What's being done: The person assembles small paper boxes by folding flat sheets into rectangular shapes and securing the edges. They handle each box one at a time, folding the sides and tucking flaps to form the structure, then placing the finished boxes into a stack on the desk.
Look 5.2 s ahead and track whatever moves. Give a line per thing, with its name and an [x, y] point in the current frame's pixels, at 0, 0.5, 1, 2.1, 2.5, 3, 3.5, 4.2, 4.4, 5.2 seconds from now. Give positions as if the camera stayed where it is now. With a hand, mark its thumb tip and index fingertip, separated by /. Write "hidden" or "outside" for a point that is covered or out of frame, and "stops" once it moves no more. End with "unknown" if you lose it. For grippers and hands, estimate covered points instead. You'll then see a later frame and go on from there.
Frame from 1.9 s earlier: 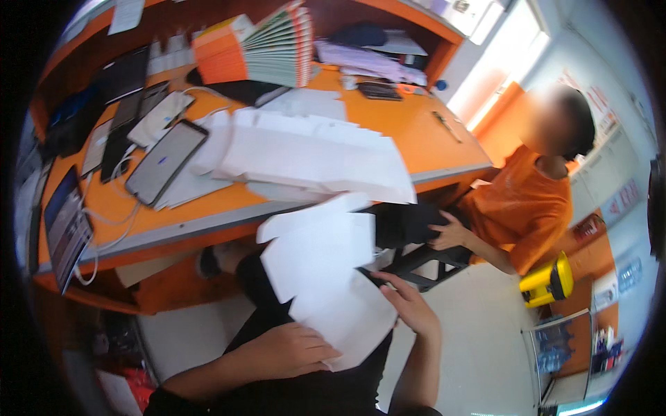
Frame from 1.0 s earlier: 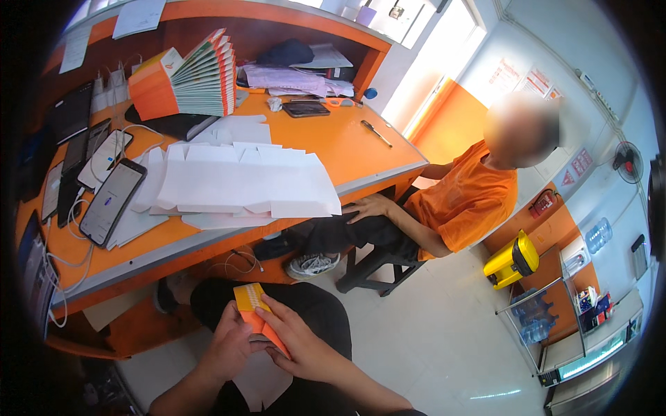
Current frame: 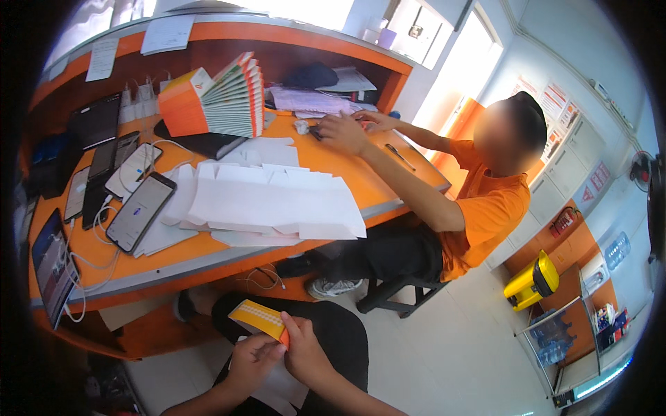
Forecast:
orange, yellow and white paper box blank: [266, 331] [259, 334] [271, 348] [249, 329] [264, 342] [250, 329] [248, 309] stops
left hand: [282, 350]/[282, 340] [273, 345]/[268, 330] [270, 353]/[269, 340] [290, 361]/[291, 344] [264, 351]/[266, 335] [279, 347]/[275, 325] [273, 333]/[270, 319] [260, 328]/[263, 317] [249, 324]/[257, 319] [252, 331]/[256, 322]
right hand: [283, 339]/[281, 311] [277, 364]/[271, 316] outside [240, 383]/[183, 374] [463, 411]/[502, 355] [273, 357]/[271, 315] [287, 334]/[287, 316] [280, 339]/[281, 325] [276, 341]/[277, 326] [324, 304]/[325, 282]

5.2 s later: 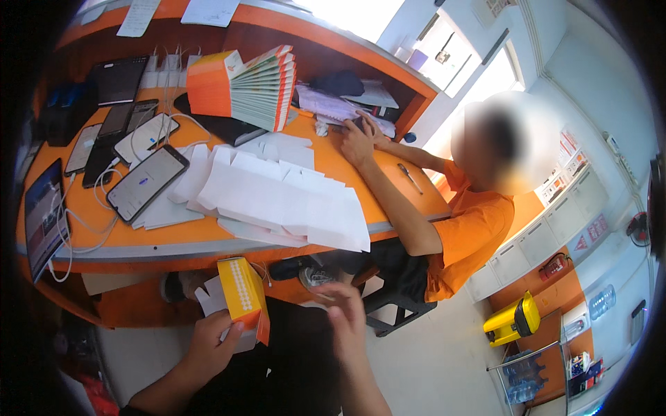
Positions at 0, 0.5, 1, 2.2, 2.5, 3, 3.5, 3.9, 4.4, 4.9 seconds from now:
orange, yellow and white paper box blank: [241, 302] [227, 311] [216, 312] [234, 320] [241, 322] [241, 305] [230, 311] [226, 318] [221, 333] [171, 345]
left hand: [242, 325]/[246, 316] [238, 328]/[244, 318] [253, 341]/[248, 321] [259, 348]/[257, 337] [264, 350]/[260, 338] [259, 333]/[256, 320] [257, 335]/[251, 316] [263, 340]/[257, 315] [280, 326]/[270, 298] [196, 295]/[195, 277]
right hand: [320, 310]/[324, 288] [259, 345]/[262, 327] [258, 336]/[263, 327] [264, 340]/[273, 341] [263, 345]/[277, 341] [264, 336]/[272, 331] [263, 340]/[272, 330] [264, 344]/[269, 333] [272, 342]/[276, 320] [241, 321]/[247, 289]

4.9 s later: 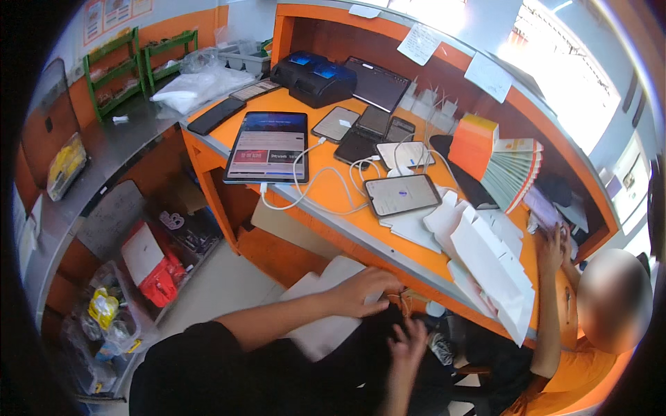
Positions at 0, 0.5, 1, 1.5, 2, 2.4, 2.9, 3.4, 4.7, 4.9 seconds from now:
orange, yellow and white paper box blank: [328, 317] [373, 292] [352, 301] [328, 315] [315, 315] [298, 308] [320, 314] [300, 324] [364, 387] [374, 388]
left hand: [386, 301]/[398, 289] [376, 274]/[371, 257] [326, 304]/[332, 296] [246, 168]/[252, 163] [235, 144]/[244, 143] [232, 141]/[242, 139] [257, 241]/[269, 236] [314, 322]/[318, 300] outside outside
right hand: [400, 341]/[420, 323] [378, 342]/[384, 326] [369, 318]/[375, 314] [343, 340]/[344, 333] [332, 338]/[333, 338] [316, 330]/[314, 326] [329, 345]/[330, 336] [298, 361]/[319, 339] [407, 323]/[411, 328] [404, 338]/[407, 341]

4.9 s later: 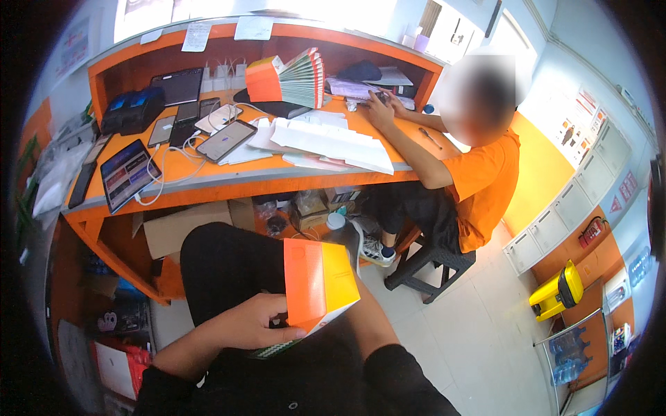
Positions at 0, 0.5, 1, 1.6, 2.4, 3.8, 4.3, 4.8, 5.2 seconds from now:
orange, yellow and white paper box blank: [315, 289] [331, 271] [339, 282] [341, 260] [337, 253] [341, 243] [397, 280] [362, 272] [330, 255]
left hand: [303, 337]/[310, 317] [329, 293]/[332, 278] [345, 289]/[347, 286] [357, 284]/[358, 272] [361, 260]/[366, 251] [357, 249]/[358, 245] [355, 312]/[362, 312] [322, 235]/[316, 208] [310, 234]/[323, 222]
right hand: [310, 248]/[317, 251] [329, 282]/[335, 283] [350, 263]/[350, 260] [359, 271]/[376, 258] [372, 260]/[384, 250] [367, 268]/[376, 247] [443, 255]/[432, 241] [383, 250]/[391, 232] [360, 242]/[362, 226]

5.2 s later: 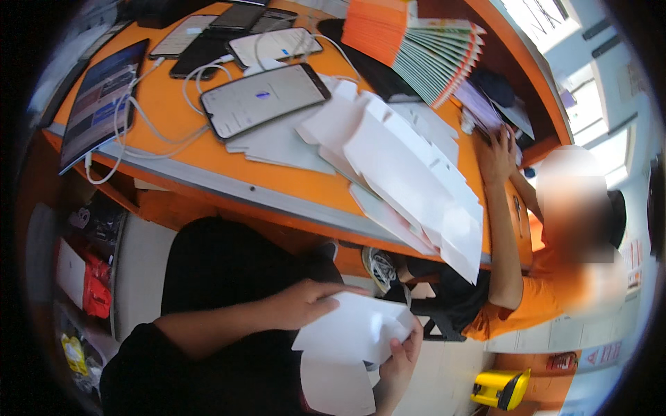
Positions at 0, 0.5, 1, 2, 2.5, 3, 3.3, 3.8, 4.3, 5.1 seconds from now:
orange, yellow and white paper box blank: [349, 338] [338, 336] [342, 352] [330, 353] [334, 331] [324, 338] [322, 336] [325, 339] [326, 339] [336, 349]
left hand: [340, 305]/[364, 293] [337, 301]/[364, 288] [343, 321]/[375, 310] [344, 328]/[352, 314] [361, 340]/[351, 327] [355, 315]/[357, 308] [356, 307]/[360, 299] [357, 318]/[361, 309] [349, 318]/[355, 308] [350, 332]/[361, 313]
right hand: [391, 339]/[405, 314] [389, 336]/[383, 317] [398, 327]/[395, 327] [346, 331]/[386, 304] [360, 320]/[387, 303] [363, 317]/[371, 312] [363, 310]/[368, 306] [363, 314]/[369, 316] [356, 319]/[366, 318] [361, 335]/[370, 331]

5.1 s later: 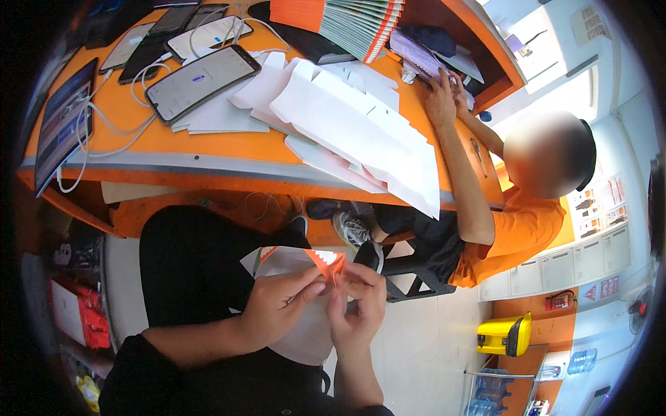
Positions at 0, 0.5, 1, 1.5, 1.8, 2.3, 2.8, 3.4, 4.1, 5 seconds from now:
orange, yellow and white paper box blank: [307, 307] [309, 313] [335, 305] [333, 314] [350, 263] [367, 281] [355, 272] [352, 265] [345, 269] [339, 268]
left hand: [317, 287]/[324, 266] [326, 297]/[335, 272] [319, 350]/[343, 317] [323, 282]/[318, 280] [299, 242]/[310, 246] [323, 274]/[325, 266] [315, 282]/[315, 254] [314, 296]/[318, 284] [314, 304]/[320, 298] [307, 309]/[316, 304]
right hand: [330, 289]/[336, 281] [330, 291]/[340, 281] [383, 287]/[373, 282] [382, 301]/[385, 277] [338, 349]/[341, 325] [332, 288]/[340, 277] [320, 295]/[332, 285] [321, 306]/[330, 302] [322, 310]/[324, 306] [325, 314]/[326, 310]

